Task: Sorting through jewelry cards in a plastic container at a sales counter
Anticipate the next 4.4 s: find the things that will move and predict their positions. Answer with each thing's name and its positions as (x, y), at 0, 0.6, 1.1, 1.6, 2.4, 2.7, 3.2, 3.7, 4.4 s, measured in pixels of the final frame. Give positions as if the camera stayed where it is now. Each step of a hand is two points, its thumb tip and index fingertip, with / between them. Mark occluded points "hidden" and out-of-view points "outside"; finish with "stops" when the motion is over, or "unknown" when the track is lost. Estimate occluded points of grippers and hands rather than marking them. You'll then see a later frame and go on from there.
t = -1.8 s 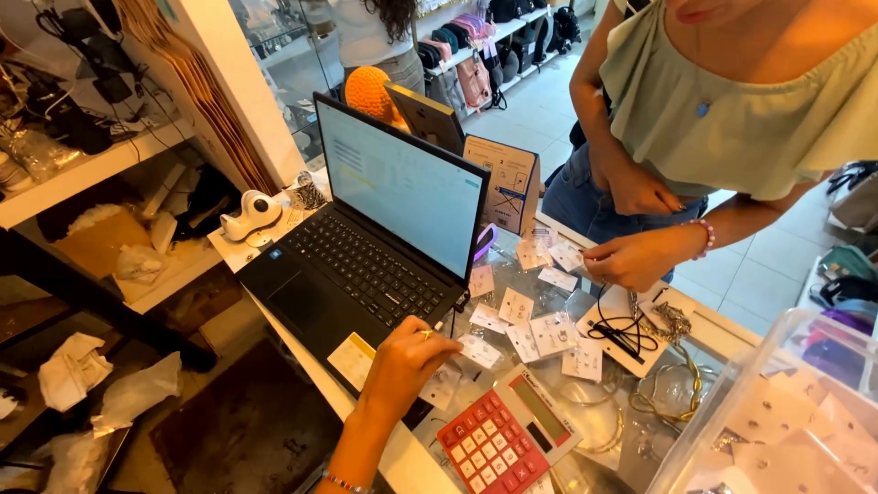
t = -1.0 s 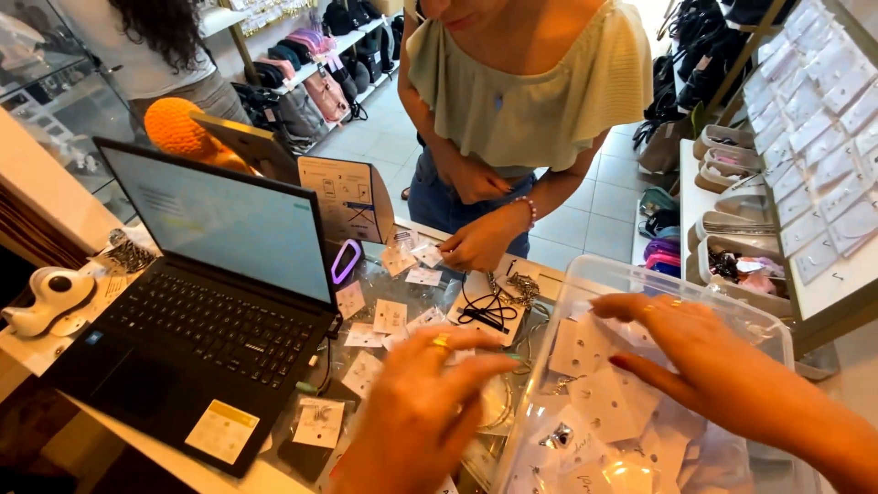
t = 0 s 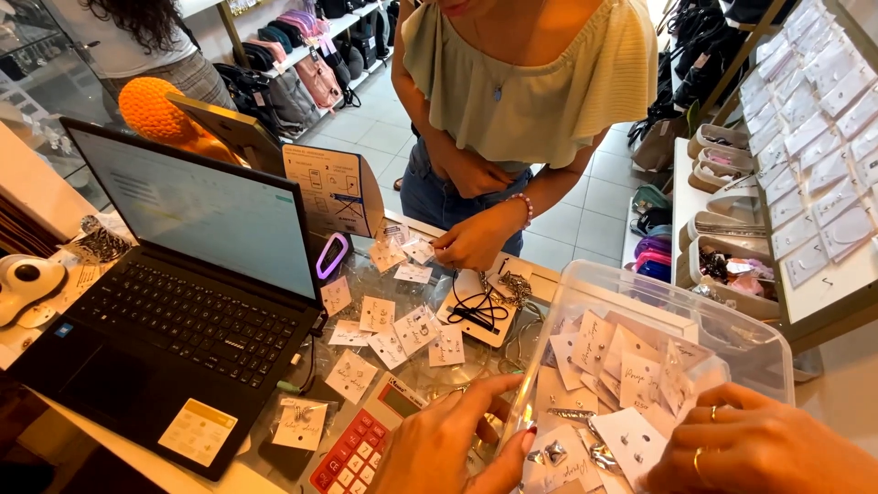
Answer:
clear plastic bin of jewelry cards: (648, 391) (622, 392) (600, 384) (601, 384) (608, 391) (601, 390) (602, 385) (605, 386) (611, 390)
left hand: (524, 431)/(521, 379) (511, 436)/(514, 383) (507, 439)/(508, 382) stops
right hand: outside/(648, 490) (646, 371)/(553, 353) (647, 391)/(627, 388) (676, 394)/(642, 381) (584, 381)/(595, 379) (579, 411)/(556, 355) (644, 454)/(590, 435) (651, 429)/(626, 412) (614, 398)/(636, 382)

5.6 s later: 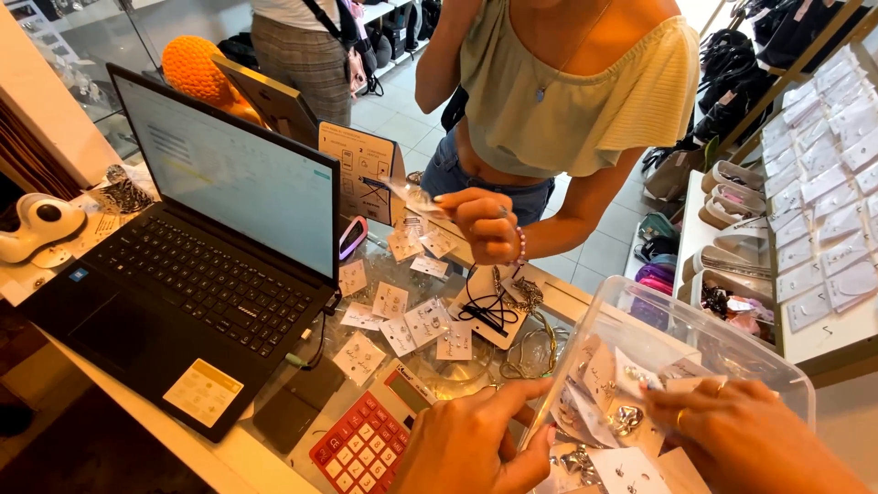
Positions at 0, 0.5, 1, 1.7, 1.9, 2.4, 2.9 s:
right hand: (674, 445)/(641, 418) (693, 448)/(651, 411) (683, 402)/(677, 391) (601, 382)/(608, 388) (604, 411)/(641, 404) (602, 420)/(593, 367) (594, 384)/(599, 384)

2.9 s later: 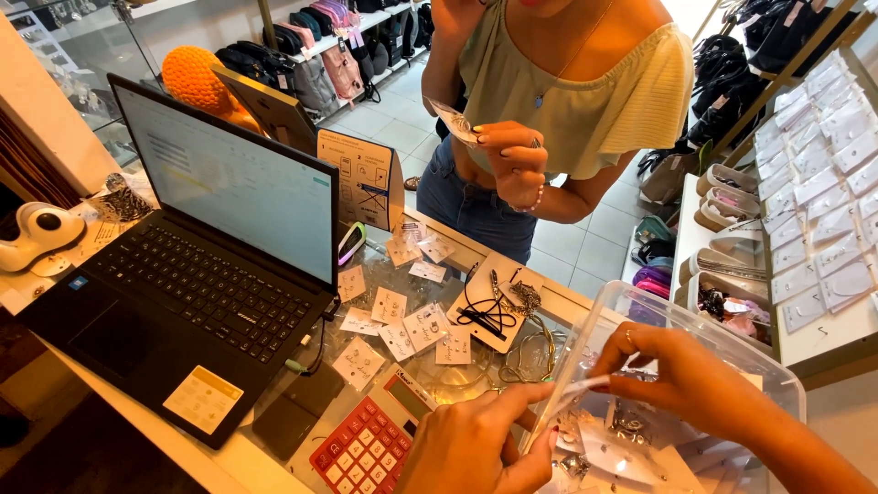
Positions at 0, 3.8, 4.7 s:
clear plastic bin of jewelry cards: (664, 403) outside outside
left hand: (548, 438)/(556, 390) outside outside

